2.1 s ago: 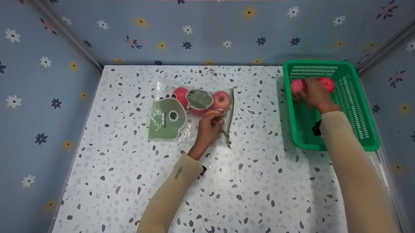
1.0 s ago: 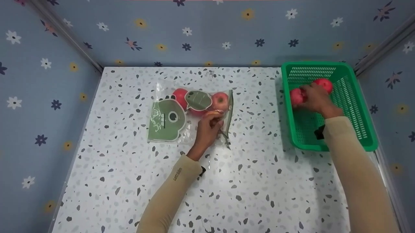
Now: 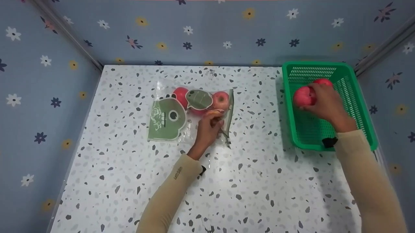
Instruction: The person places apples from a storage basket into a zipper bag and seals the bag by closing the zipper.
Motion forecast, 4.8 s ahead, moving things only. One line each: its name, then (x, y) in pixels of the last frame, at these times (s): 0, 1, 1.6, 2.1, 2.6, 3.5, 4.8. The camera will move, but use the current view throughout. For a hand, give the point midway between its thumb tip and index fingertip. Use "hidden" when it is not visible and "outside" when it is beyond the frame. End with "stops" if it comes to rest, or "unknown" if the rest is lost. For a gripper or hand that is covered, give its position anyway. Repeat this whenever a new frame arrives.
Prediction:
pinkish-red apple: (304, 98) (274, 107) (249, 119) (235, 121) (232, 122) (228, 122) (218, 117)
right hand: (299, 95) (270, 105) (244, 117) (231, 118) (227, 119) (223, 116) (217, 117)

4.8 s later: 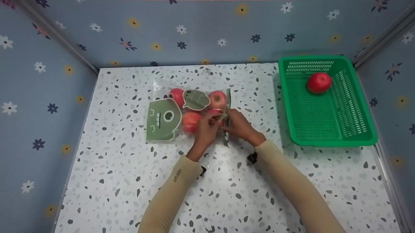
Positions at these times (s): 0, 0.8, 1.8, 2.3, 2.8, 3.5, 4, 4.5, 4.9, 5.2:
right hand: (214, 116) (225, 113) (276, 96) (298, 87) (311, 81) (314, 79) (313, 83) (313, 86) (315, 86) (317, 84)

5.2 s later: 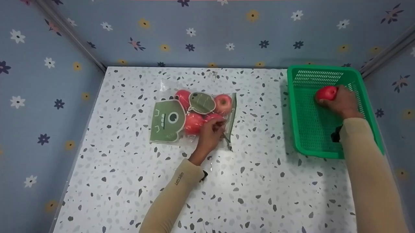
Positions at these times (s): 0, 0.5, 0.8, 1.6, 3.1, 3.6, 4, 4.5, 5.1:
deep red apple: (327, 95) (328, 94) (330, 92) (320, 86) (264, 111) (249, 120) (242, 123) (236, 123) (235, 125)
right hand: (323, 92) (325, 90) (327, 87) (316, 83) (260, 109) (246, 119) (237, 120) (231, 121) (229, 123)

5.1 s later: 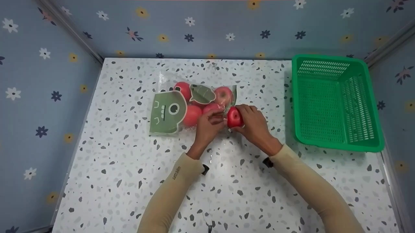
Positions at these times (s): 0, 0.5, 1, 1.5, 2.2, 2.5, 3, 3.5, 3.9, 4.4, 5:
deep red apple: (235, 117) (235, 116) (235, 116) (234, 116) (233, 115) (233, 115) (232, 116) (228, 114) (225, 113) stops
right hand: (229, 116) (228, 115) (227, 114) (228, 113) (226, 112) (225, 112) (225, 113) (224, 111) (223, 109) stops

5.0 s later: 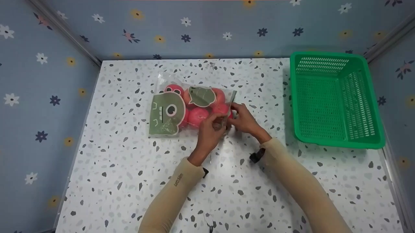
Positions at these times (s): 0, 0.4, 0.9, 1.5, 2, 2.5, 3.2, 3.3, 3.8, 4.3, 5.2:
pinkish-red apple: (198, 117) (198, 117) (198, 117) (198, 117) (198, 117) (198, 117) (198, 117) (198, 117) (198, 117) (198, 117) (189, 123)
deep red apple: (220, 113) (217, 113) (204, 117) (204, 121) (204, 121) (204, 121) (204, 121) (204, 121) (204, 121) (204, 121) (208, 120)
left hand: (222, 117) (221, 116) (223, 118) (219, 116) (219, 116) (220, 118) (223, 127) (222, 129) (214, 136) (215, 137) (209, 133)
right hand: (219, 108) (218, 110) (215, 113) (232, 100) (232, 92) (230, 90) (232, 87) (232, 87) (232, 87) (233, 87) (239, 89)

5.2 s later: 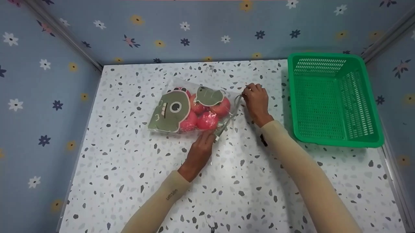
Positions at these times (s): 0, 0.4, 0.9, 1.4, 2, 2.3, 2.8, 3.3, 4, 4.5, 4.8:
pinkish-red apple: (188, 122) (186, 119) (184, 115) hidden hidden hidden (203, 116) (209, 117) (220, 122) (222, 123) (223, 124)
deep red apple: (207, 121) (206, 118) (202, 114) (202, 114) (209, 112) (214, 111) (220, 114) (228, 117) (240, 118) (242, 119) (243, 120)
clear zipper bag with green cartoon print: (194, 110) (195, 108) (198, 106) (204, 105) (219, 106) (224, 104) (230, 104) (238, 105) (248, 105) stops
left hand: (209, 134) (202, 129) (191, 120) (182, 110) (182, 100) (183, 96) (185, 91) (190, 88) (200, 84) (203, 85) (203, 85)
right hand: (239, 91) (242, 93) (246, 92) (252, 94) (265, 91) (271, 89) (283, 86) (297, 81) (310, 71) stops

